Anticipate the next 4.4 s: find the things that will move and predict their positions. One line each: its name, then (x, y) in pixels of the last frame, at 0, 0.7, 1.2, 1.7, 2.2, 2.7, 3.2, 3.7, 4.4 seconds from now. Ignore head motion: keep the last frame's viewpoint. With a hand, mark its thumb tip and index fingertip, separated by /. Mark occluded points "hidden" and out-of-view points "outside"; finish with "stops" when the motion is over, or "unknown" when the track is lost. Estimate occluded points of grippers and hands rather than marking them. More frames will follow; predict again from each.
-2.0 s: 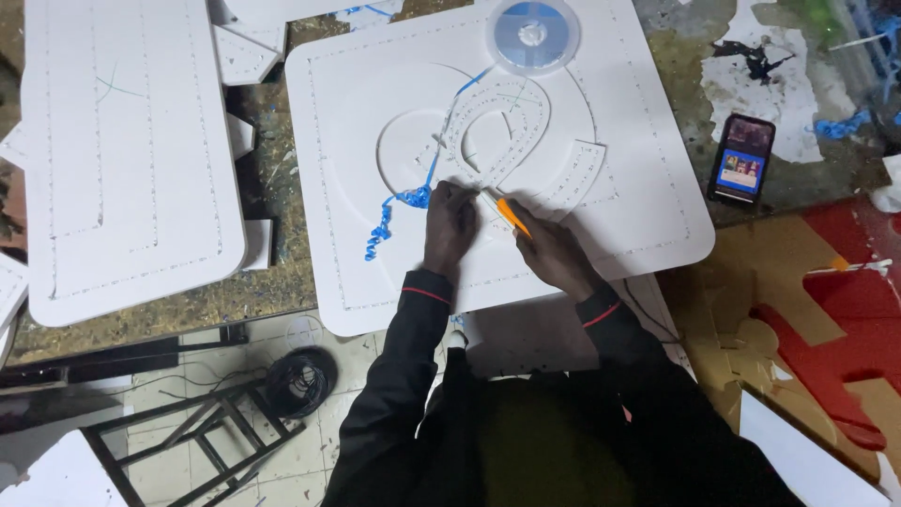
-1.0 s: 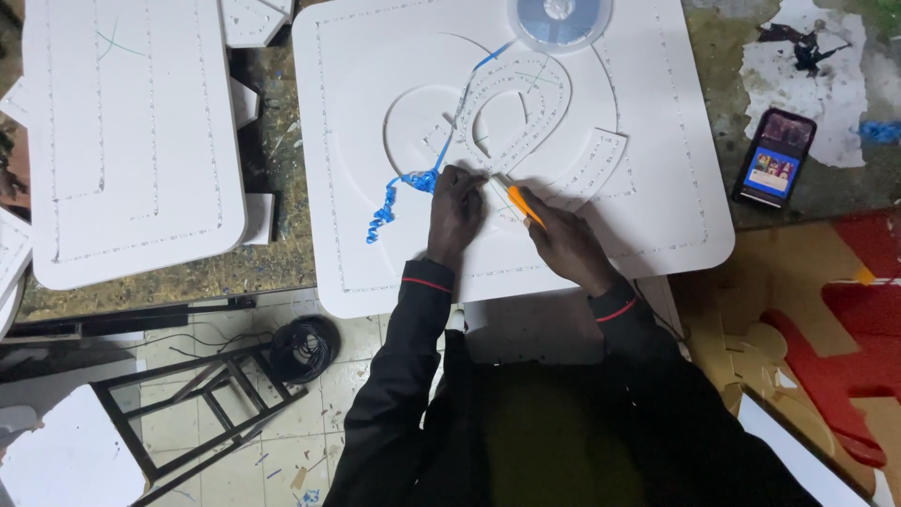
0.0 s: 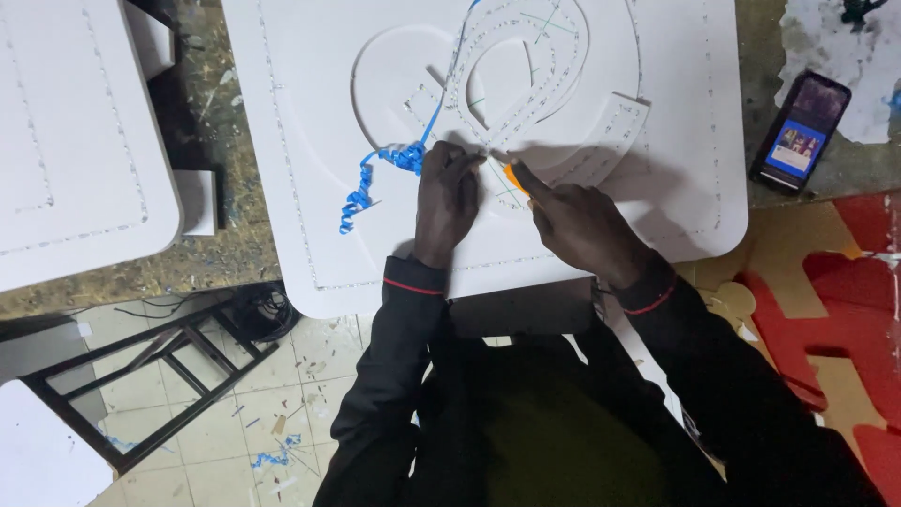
orange utility knife: (517, 179) (538, 209) (547, 224) (541, 210) (535, 198) (514, 186) stops
white foam letter e: (543, 110) (548, 125) (584, 130) (551, 134) (566, 134) (556, 124) stops
white LED strip with blue backing: (445, 87) (449, 92) (471, 77) (432, 77) (419, 64) (422, 51) stops
left hand: (469, 174)/(485, 163) (469, 176)/(479, 174) (488, 177)/(479, 164) (469, 174)/(450, 171) (475, 168)/(476, 141) (472, 158)/(485, 148) stops
right hand: (542, 208)/(514, 167) (535, 230)/(547, 176) (536, 239)/(546, 207) (529, 224)/(540, 194) (532, 219)/(538, 175) (522, 220)/(520, 176) (524, 219)/(518, 173) (523, 216)/(510, 170) (523, 224)/(509, 173)

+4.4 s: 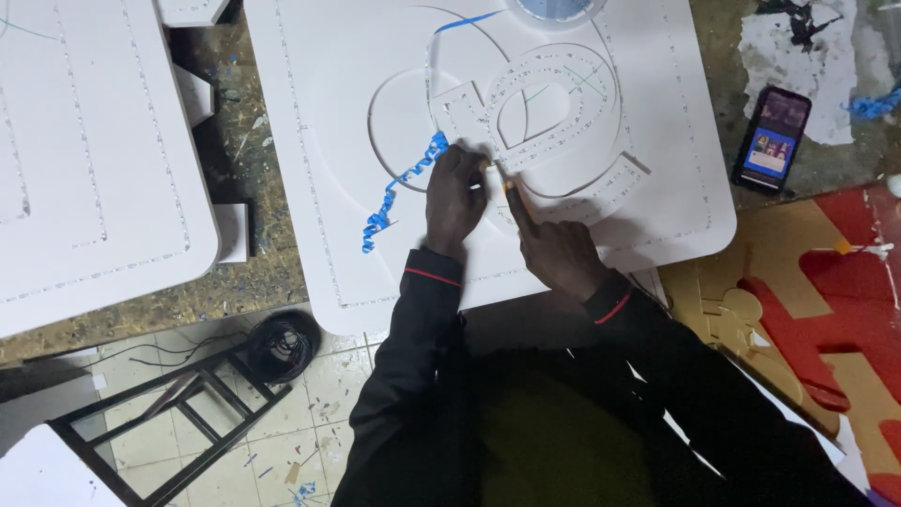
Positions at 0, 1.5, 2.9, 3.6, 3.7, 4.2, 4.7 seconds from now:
orange utility knife: (512, 197) (513, 202) (512, 195) (512, 195) (512, 194) (510, 195) (542, 198)
right hand: (528, 234)/(511, 189) (529, 239)/(517, 188) (532, 234)/(518, 184) (531, 234)/(517, 185) (531, 233)/(517, 182) (532, 235)/(505, 190) (535, 228)/(551, 170)

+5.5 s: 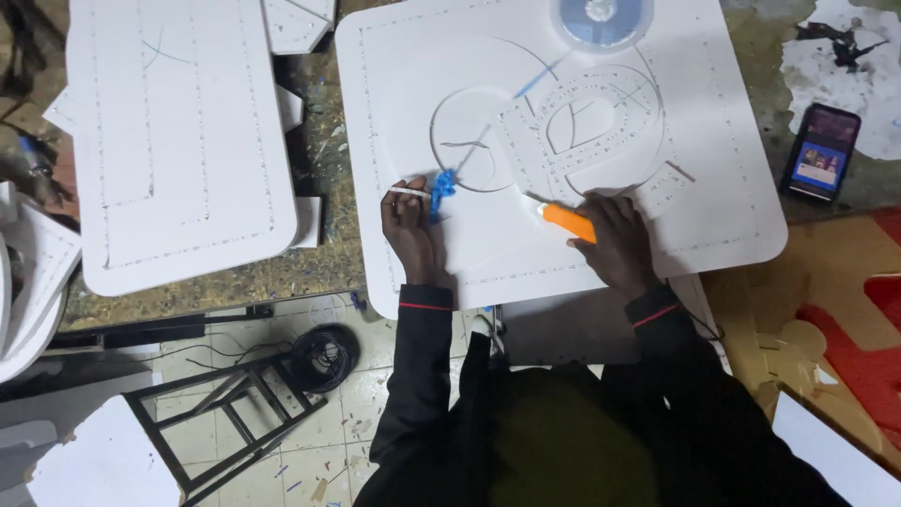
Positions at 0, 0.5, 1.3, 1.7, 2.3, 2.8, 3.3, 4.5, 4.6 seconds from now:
orange utility knife: (567, 220) (535, 259) (348, 267) (206, 217) (538, 188) (615, 212) (498, 214) (612, 162) (614, 152)
white foam letter e: (591, 149) (515, 180) (267, 212) (102, 168) (200, 169) stops
white LED strip with blue backing: (481, 137) (444, 187) (567, 200) (567, 200) (567, 200) (559, 188) (552, 177) (567, 179) (568, 166)
curly blue backing tape: (442, 190) (415, 220) (457, 235) (457, 235) (457, 235) (473, 228) (466, 231) (356, 228) (333, 231)
left hand: (414, 200)/(401, 184) (402, 230)/(382, 229) (293, 291)/(304, 279) (274, 251)/(288, 244) (447, 207)/(429, 180) (508, 247)/(491, 216) (488, 244)/(484, 233) (339, 226)/(335, 227) (305, 235)/(303, 235)
right hand: (575, 244)/(578, 212) (531, 283)/(539, 253) (355, 284)/(339, 260) (218, 231)/(202, 204) (538, 194)/(528, 197) (614, 228)/(606, 226) (495, 238)/(496, 211) (599, 184)/(613, 161) (598, 173)/(613, 149)

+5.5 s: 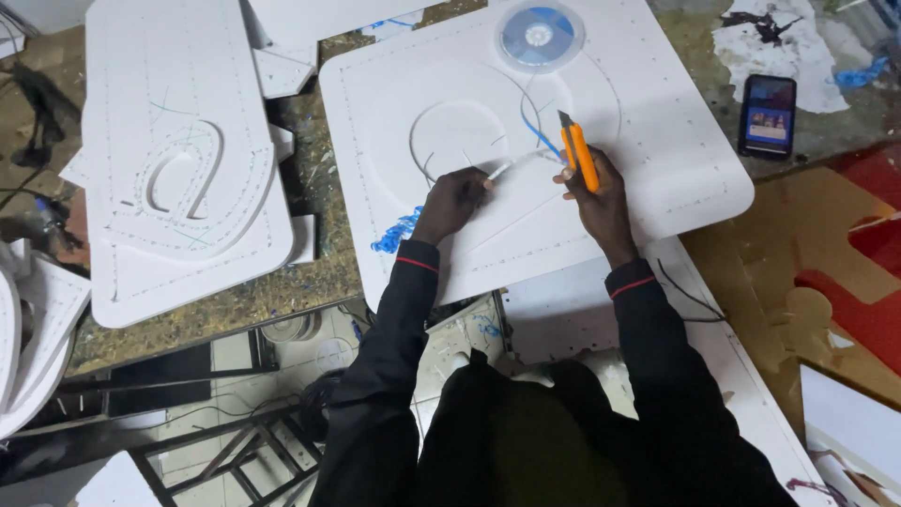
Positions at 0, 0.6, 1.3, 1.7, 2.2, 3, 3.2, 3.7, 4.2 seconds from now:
orange utility knife: (580, 155) (652, 129) (658, 139) stops
white LED strip with blue backing: (535, 154) (557, 163) (516, 194) (532, 180) (587, 182) (522, 159) (520, 155) (535, 163) (673, 82)
curly blue backing tape: (398, 232) (398, 232) (405, 233) (433, 207) (397, 235) (363, 229) (363, 229) (329, 246) (329, 254)
left hand: (482, 184)/(493, 183) (521, 203)/(524, 200) (482, 216)/(485, 212) (470, 194)/(468, 203) (291, 220)/(300, 229) (440, 181)/(433, 144) (432, 186)/(432, 170) (327, 242)/(299, 230) (502, 232)/(471, 185)
right hand: (563, 167)/(570, 149) (635, 150)/(653, 115) (523, 192)/(523, 194) (565, 178)/(564, 185) (582, 158)/(581, 168) (530, 173)/(522, 166) (528, 172)/(520, 165) (543, 175)/(535, 173) (668, 116)/(661, 111)

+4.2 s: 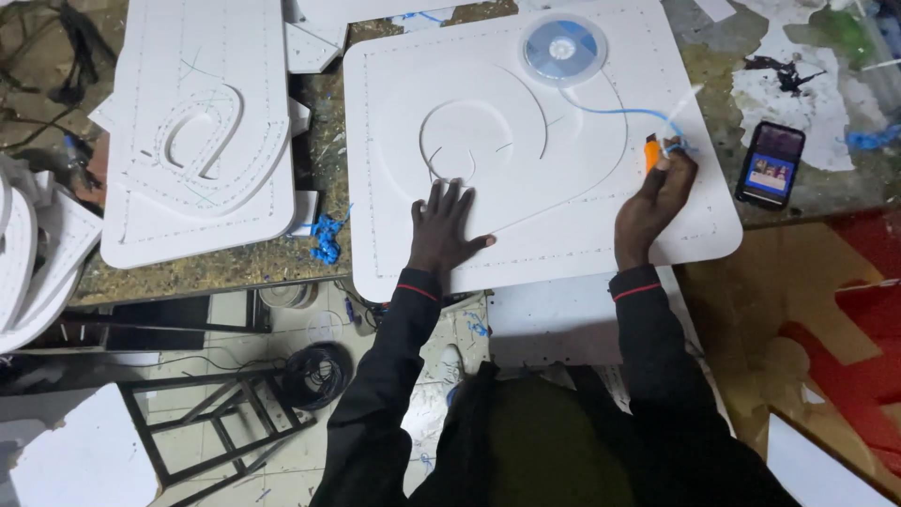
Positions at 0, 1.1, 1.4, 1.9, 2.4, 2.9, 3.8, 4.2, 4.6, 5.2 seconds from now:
large white foam letter a: (494, 138) (514, 89) (486, 61) (454, 121) (489, 132) (485, 131) (485, 131) (485, 131) (485, 131) (494, 137)
clear and blue LED strip reel: (562, 49) (589, 9) (570, 31) stops
white LED strip with blue backing: (673, 127) (663, 121) (649, 112) (624, 105) (596, 132) (504, 189) (509, 176) (535, 217) (511, 189) (533, 192)
left hand: (495, 242)/(473, 190) (456, 165)/(459, 124) (376, 120)/(432, 103) (353, 195)/(400, 172) (422, 203)/(430, 197) (466, 189)/(468, 179) (453, 182)/(464, 186) (474, 184)/(479, 186) (486, 189)/(492, 156) (473, 131)/(455, 88)
right hand: (668, 157)/(663, 151) (641, 151)/(637, 146) (628, 149)/(620, 143) (619, 138)/(614, 137) (604, 148)/(599, 150) (509, 194)/(507, 189) (576, 172)/(577, 168) (597, 172)/(630, 139) (529, 206)/(520, 199) (546, 209)/(538, 209)

